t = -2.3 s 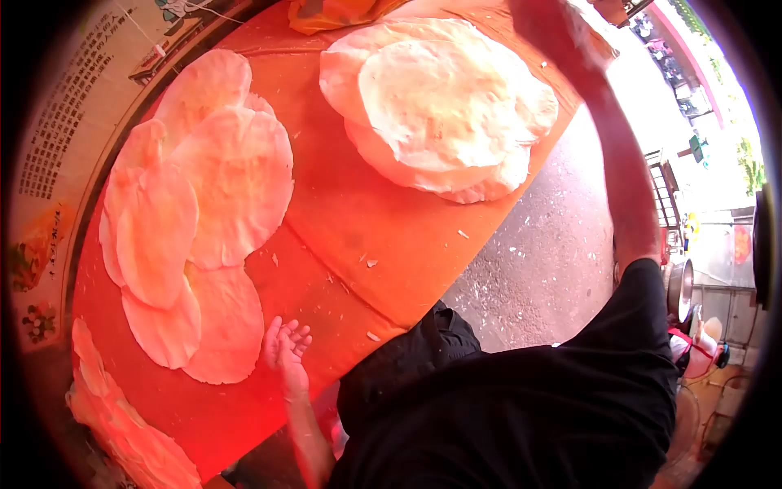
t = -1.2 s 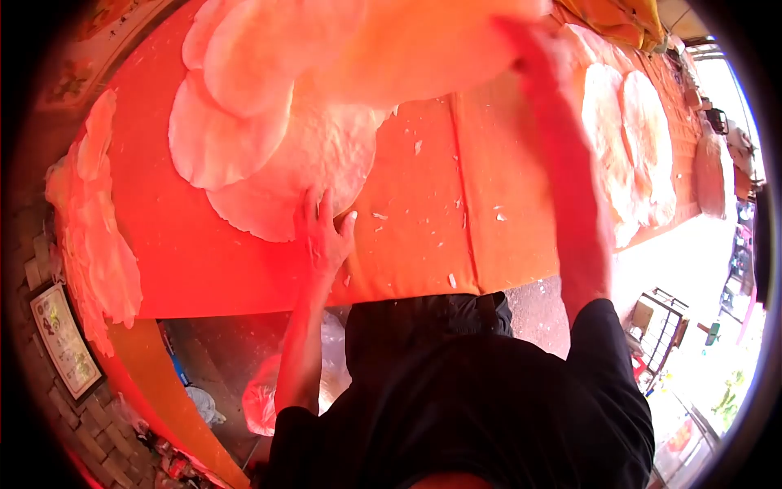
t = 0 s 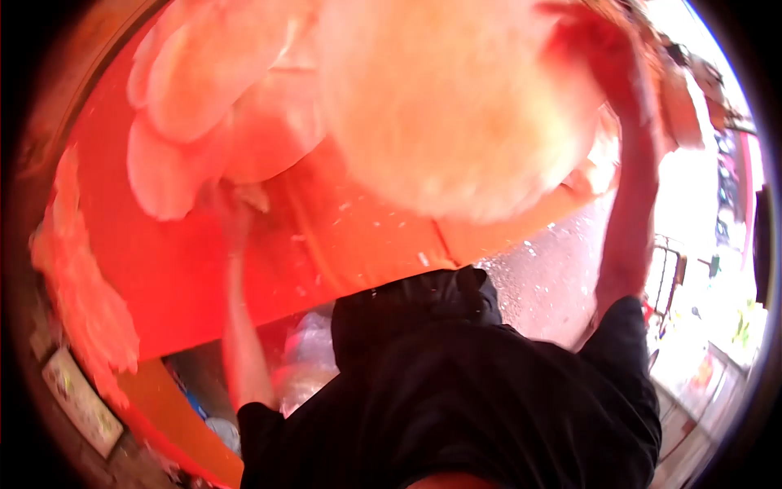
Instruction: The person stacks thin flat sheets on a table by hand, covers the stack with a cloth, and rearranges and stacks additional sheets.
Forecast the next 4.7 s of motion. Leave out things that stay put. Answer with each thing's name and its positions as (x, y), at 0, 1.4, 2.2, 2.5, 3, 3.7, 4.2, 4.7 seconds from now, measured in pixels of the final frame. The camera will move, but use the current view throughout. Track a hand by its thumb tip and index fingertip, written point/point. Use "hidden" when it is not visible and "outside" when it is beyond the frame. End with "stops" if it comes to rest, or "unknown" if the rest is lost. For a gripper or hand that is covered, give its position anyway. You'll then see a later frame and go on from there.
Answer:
thin round sheet: (452, 110) (669, 144) (669, 144) (669, 144) (669, 144) hidden hidden hidden
thin round sheet: (275, 128) (454, 122) (495, 50) (495, 50) (495, 50) (495, 50) (495, 50) hidden
thin round sheet: hidden hidden (577, 132) (672, 86) (580, 50) (580, 50) (580, 50) hidden
thin round sheet: hidden hidden (348, 21) (348, 21) (348, 21) (348, 21) (324, 9) (460, 29)
thin round sheet: (214, 64) (214, 64) (214, 64) (214, 64) (214, 64) (214, 64) (220, 43) (282, 79)
left hand: (237, 186)/(221, 177) (406, 243)/(401, 221) unknown
right hand: (577, 35)/(561, 26) (567, 114)/(553, 91) (611, 127)/(607, 117) (717, 86)/(711, 76) (591, 98)/(609, 93) (382, 28)/(382, 44) outside outside

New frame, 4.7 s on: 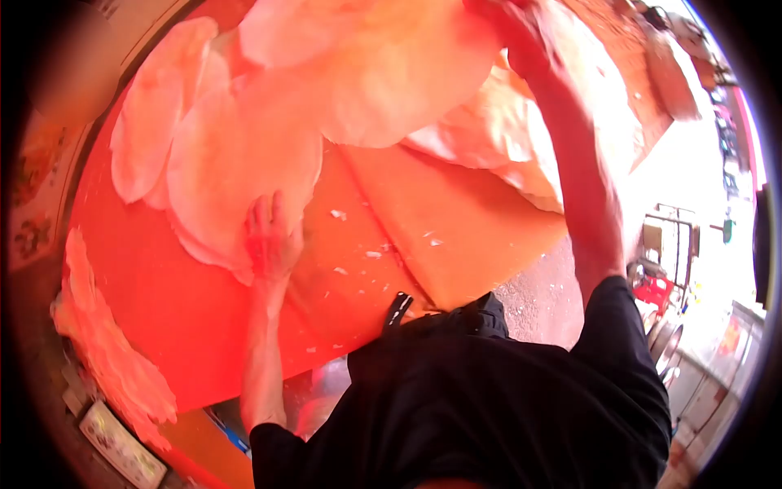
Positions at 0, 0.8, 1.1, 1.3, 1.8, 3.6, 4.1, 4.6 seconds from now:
thin round sheet: (244, 165) (394, 192) (301, 186) (243, 142) (612, 97) (533, 82) hidden hidden
thin round sheet: (253, 207) (253, 207) (444, 184) (635, 186) (640, 175) hidden hidden hidden
thin round sheet: (293, 31) (293, 31) (293, 31) (293, 31) (293, 31) (297, 34) (485, 74) (485, 74)
left hand: (291, 214)/(279, 193) (403, 246)/(399, 245) (296, 273)/(295, 251) (147, 234)/(133, 166) (610, 136)/(602, 132) outside (267, 122)/(250, 107) (178, 143)/(175, 142)
right hand: (488, 5)/(485, 11) (449, 200)/(434, 189) (518, 143)/(504, 114) (704, 92)/(695, 61) (555, 187)/(557, 166) (609, 82)/(623, 74) (616, 154)/(622, 151) (480, 137)/(479, 122)

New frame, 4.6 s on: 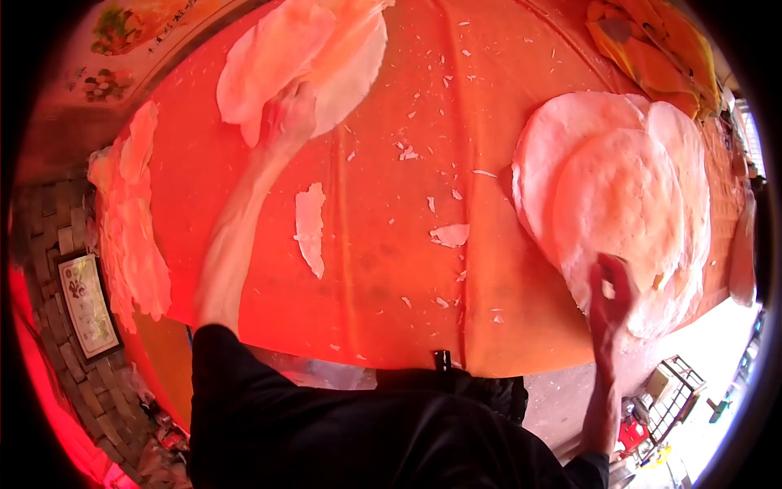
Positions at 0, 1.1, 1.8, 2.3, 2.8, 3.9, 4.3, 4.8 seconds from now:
thin round sheet: hidden (505, 231) (682, 228) hidden hidden hidden hidden hidden
thin round sheet: hidden hidden (531, 239) (604, 260) (677, 301) hidden hidden hidden
thin round sheet: (271, 59) (374, 197) (427, 192) (417, 220) (474, 341) (628, 339) stops
thin round sheet: hidden (460, 111) (460, 111) (460, 111) (460, 111) (437, 130) (474, 222) (480, 202)
left hand: (315, 98)/(314, 95) (411, 288)/(406, 262) (436, 261)/(440, 243) (356, 289)/(356, 281) (479, 383)/(486, 377) (398, 336)/(412, 327) (372, 278)/(399, 259) (398, 265)/(406, 261)
right hand: (595, 267)/(601, 254) (581, 180)/(575, 187) (603, 237)/(612, 218) (665, 236)/(666, 235) (547, 332)/(556, 302) (505, 186)/(505, 195) (551, 307)/(570, 295) (439, 290)/(444, 281)

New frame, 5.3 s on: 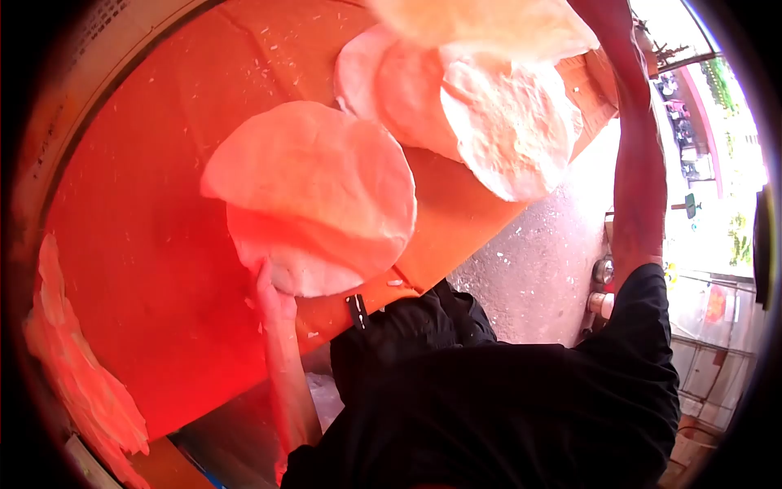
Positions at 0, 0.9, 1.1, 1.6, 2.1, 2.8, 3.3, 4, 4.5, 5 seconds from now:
yellow patterned cloth: outside outside outside outside outside outside outside (568, 54) (587, 55) (635, 26)
thin round sheet: (314, 196) (392, 13) (457, 45) (469, 64) stops
thin round sheet: (483, 24) (519, 145) stops
left hand: (264, 261)/(268, 249) outside (454, 36)/(451, 37) (499, 136)/(494, 108) (500, 134)/(493, 105) (509, 93)/(494, 73) (510, 95)/(493, 75) (509, 22)/(491, 22) outside unknown
right hand: outside (529, 161)/(532, 142) (544, 166)/(547, 149) (587, 166)/(593, 149) (523, 79)/(524, 49) outside unknown

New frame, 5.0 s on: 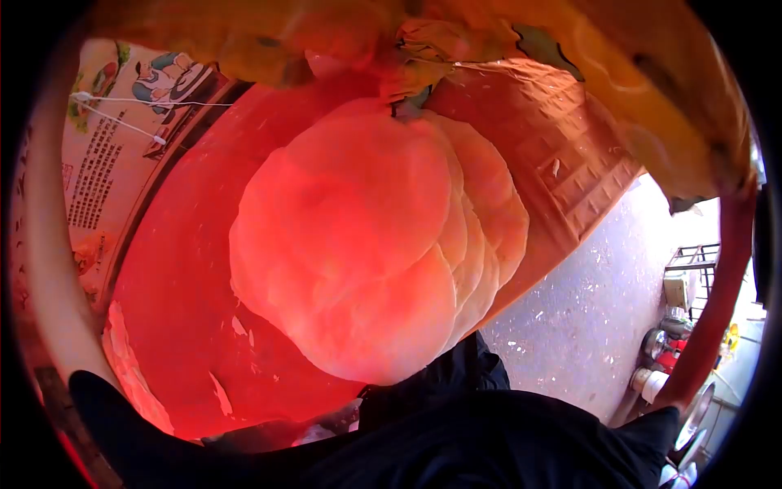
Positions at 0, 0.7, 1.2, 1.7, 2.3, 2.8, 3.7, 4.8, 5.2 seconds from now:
yellow patterned cloth: (452, 43) (343, 271) (358, 254) (385, 236) (390, 210) (341, 222) (301, 233) stops
torn sheet scrap: (220, 394) (220, 394) (220, 394) (220, 394) (220, 394) (220, 394) (220, 394) (218, 406) (211, 437)
right hand: (682, 190)/(671, 178) (478, 353)/(474, 365) (478, 361)/(478, 371) (491, 300)/(505, 290) (472, 176)/(489, 155) (381, 102)/(393, 91) (290, 267)/(279, 245) (207, 400)/(211, 400) (202, 434)/(204, 433)

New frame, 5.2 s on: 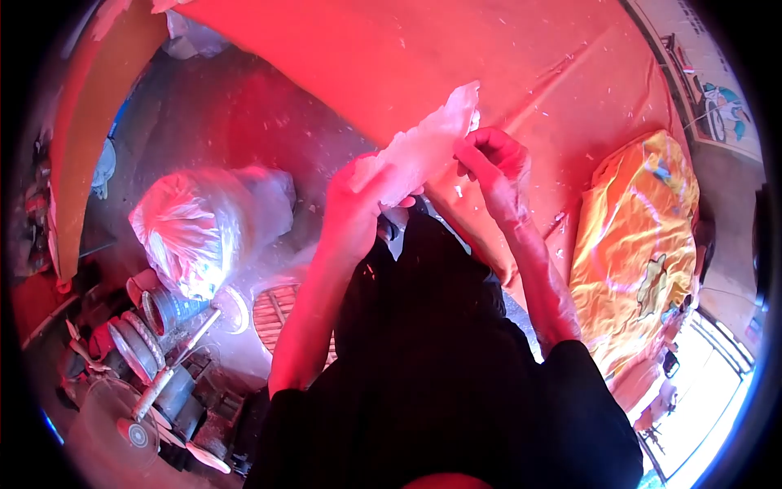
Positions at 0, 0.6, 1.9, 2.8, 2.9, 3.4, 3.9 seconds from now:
torn sheet scrap: (422, 147) (431, 124) (487, 90) stops
left hand: (380, 166)/(401, 162) (359, 166)/(372, 169) (213, 67)/(214, 55) outside outside outside outside
right hand: (460, 145)/(458, 148) (433, 121)/(416, 121) outside outside outside outside outside

